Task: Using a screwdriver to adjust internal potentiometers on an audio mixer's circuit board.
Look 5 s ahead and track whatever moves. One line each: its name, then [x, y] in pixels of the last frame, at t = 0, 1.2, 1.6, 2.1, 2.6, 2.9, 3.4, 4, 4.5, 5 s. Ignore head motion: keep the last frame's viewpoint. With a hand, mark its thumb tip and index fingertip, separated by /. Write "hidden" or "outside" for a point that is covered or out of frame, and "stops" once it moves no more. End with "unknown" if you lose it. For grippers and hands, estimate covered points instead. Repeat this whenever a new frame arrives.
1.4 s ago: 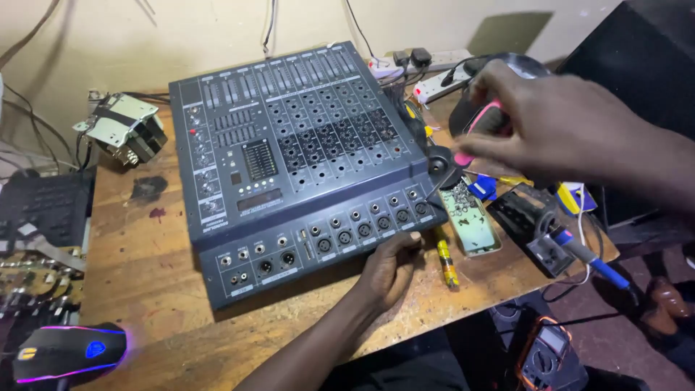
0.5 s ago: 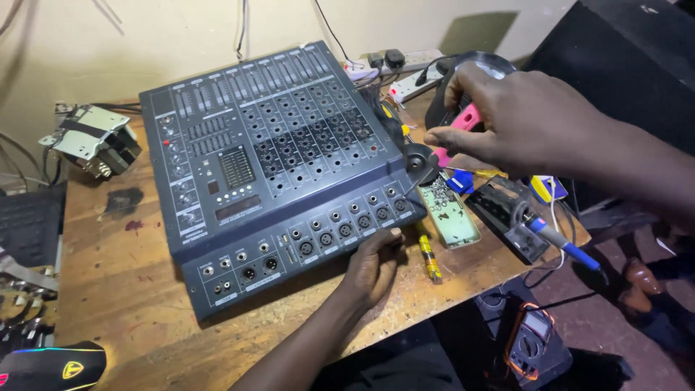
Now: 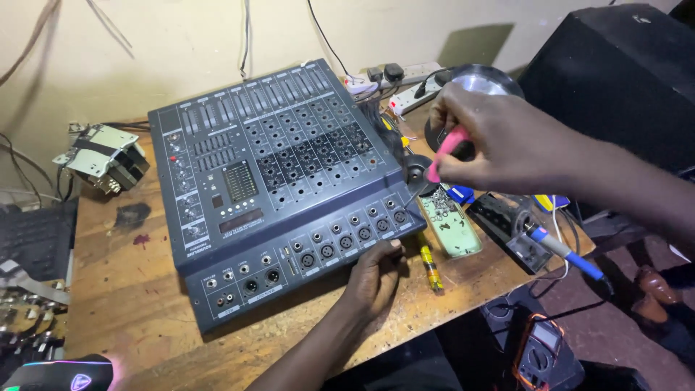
pink and black screwdriver: [440, 165] [442, 169] [429, 169] [430, 169] [427, 174] [434, 175] [426, 174] stops
right hand: [438, 170]/[444, 139] [443, 187]/[448, 139] [432, 185]/[428, 146] [430, 181]/[426, 144] [420, 161]/[429, 138] [443, 180]/[438, 142] [435, 184]/[431, 140] [423, 177]/[437, 138] [423, 167]/[442, 137] [422, 186]/[437, 153]

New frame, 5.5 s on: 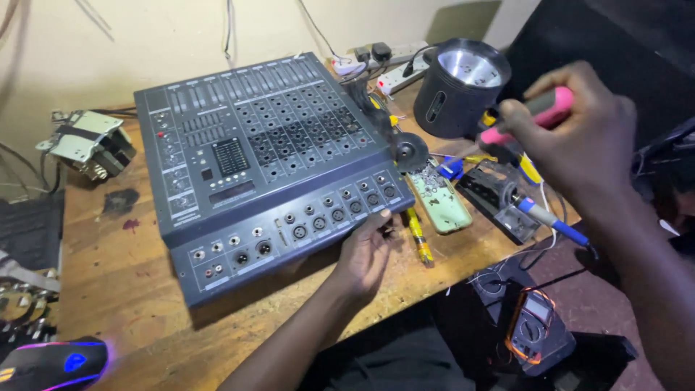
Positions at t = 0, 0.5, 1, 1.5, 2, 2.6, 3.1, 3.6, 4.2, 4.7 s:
pink and black screwdriver: [502, 133] [523, 169] [519, 162] [526, 132] [484, 160] [441, 203] [447, 193] [469, 168] [480, 141] [458, 129]
grey audio mixer: [264, 172] [268, 166] [272, 152] [268, 164] [268, 164] [268, 164] [268, 164] [268, 164] [275, 164] [273, 156]
left hand: [390, 213]/[393, 208] [391, 206]/[408, 210] [406, 197]/[433, 229] [436, 182]/[440, 174] [394, 214]/[402, 217] [353, 253]/[356, 247] [352, 235]/[356, 226] [363, 255]/[377, 263] [355, 225]/[353, 227] [362, 228]/[361, 238]
right hand: [509, 106]/[533, 103] [523, 151]/[540, 149] [519, 147]/[533, 139] [528, 109]/[552, 100] [497, 133]/[514, 128] [456, 170]/[465, 174] [469, 181]/[477, 166] [499, 154]/[508, 143] [501, 133]/[526, 111] [480, 120]/[497, 99]

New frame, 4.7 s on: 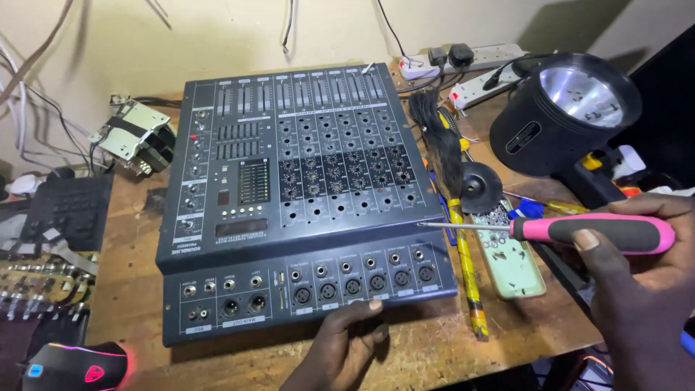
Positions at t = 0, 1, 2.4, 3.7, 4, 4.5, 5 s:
pink and black screwdriver: [545, 230] [525, 271] [515, 264] [436, 259] [438, 263] [432, 288] [432, 265]
grey audio mixer: [299, 195] [298, 194] [292, 191] [279, 200] [281, 203] [282, 208] [282, 213]
left hand: [381, 305]/[377, 316] [378, 308]/[381, 297] [373, 304]/[387, 295] [371, 309]/[380, 299] [370, 308]/[370, 299] stops
right hand: [586, 233]/[624, 208] [553, 275]/[586, 240] [535, 275]/[571, 228] [450, 290]/[445, 255] [477, 302]/[454, 240] [417, 286]/[434, 263] [422, 242]/[457, 204]

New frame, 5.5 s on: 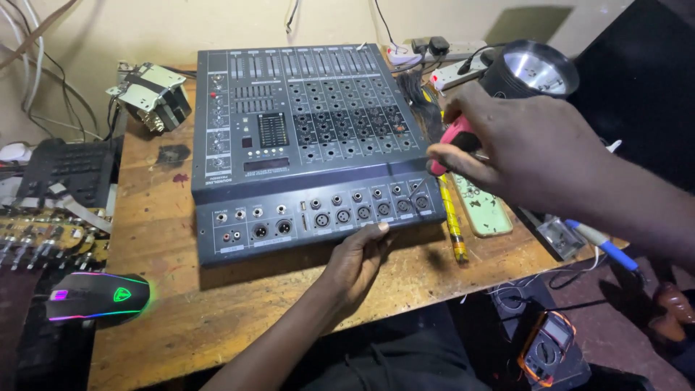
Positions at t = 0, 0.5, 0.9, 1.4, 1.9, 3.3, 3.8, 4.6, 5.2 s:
pink and black screwdriver: [443, 157] [455, 152] [453, 153] [456, 148] [453, 151] [463, 148] [453, 151] [570, 205] [559, 207]
left hand: [385, 227]/[384, 221] [388, 228]/[383, 224] [386, 227]/[385, 222] [387, 227]/[384, 224] [389, 228]/[384, 226] [389, 228]/[385, 222] [388, 227]/[385, 222] [394, 222]/[391, 218] [400, 227]/[400, 224]
right hand: [432, 155]/[456, 114] [446, 164]/[463, 116] [439, 158]/[455, 113] [454, 167]/[454, 114] [451, 167]/[446, 123] [441, 154]/[471, 122] [430, 158]/[462, 130] [590, 196]/[618, 193] [571, 200]/[598, 197]

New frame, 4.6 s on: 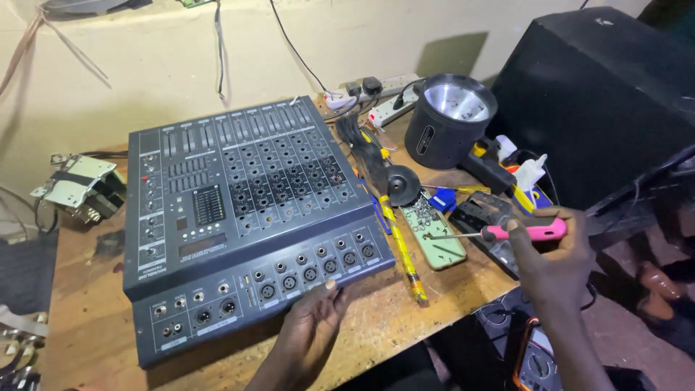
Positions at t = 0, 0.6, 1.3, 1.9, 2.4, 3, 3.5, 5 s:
pink and black screwdriver: [500, 234] [492, 236] [445, 276] [433, 272] [436, 273] [428, 270] [421, 266] [417, 224]
left hand: [333, 281]/[333, 273] [338, 286]/[345, 277] [347, 302]/[364, 298] [346, 304]/[359, 298] [346, 309]/[312, 331] [344, 310]/[331, 319] [345, 307]/[350, 311] [330, 292]/[342, 297]
right hand: [515, 223]/[539, 217] [501, 228]/[524, 222] [465, 258]/[484, 248] [452, 254]/[469, 243] [452, 252]/[469, 245] [439, 251]/[456, 240] [433, 248]/[446, 235] [422, 212]/[450, 192]

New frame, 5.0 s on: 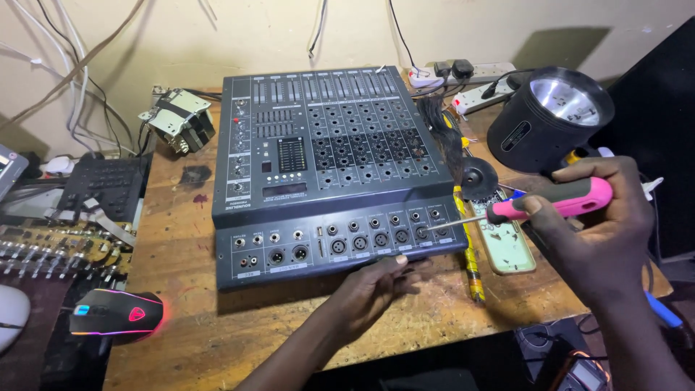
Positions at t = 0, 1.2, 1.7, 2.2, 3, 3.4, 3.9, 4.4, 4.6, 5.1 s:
pink and black screwdriver: [519, 210] [448, 196] [438, 193] [435, 200] [422, 186] [424, 193] [430, 190] [430, 193] stops
left hand: [400, 264]/[410, 272] [401, 262]/[400, 263] [398, 259]/[397, 263] [398, 260]/[397, 267] [400, 261]/[403, 262] stops
right hand: [529, 197]/[568, 182] [435, 203]/[455, 169] [448, 206]/[441, 164] [427, 200]/[435, 174] [408, 189]/[423, 156] [409, 185]/[424, 171] [419, 194]/[443, 155] [439, 217]/[428, 166] [426, 206]/[437, 176] [430, 202]/[437, 176]

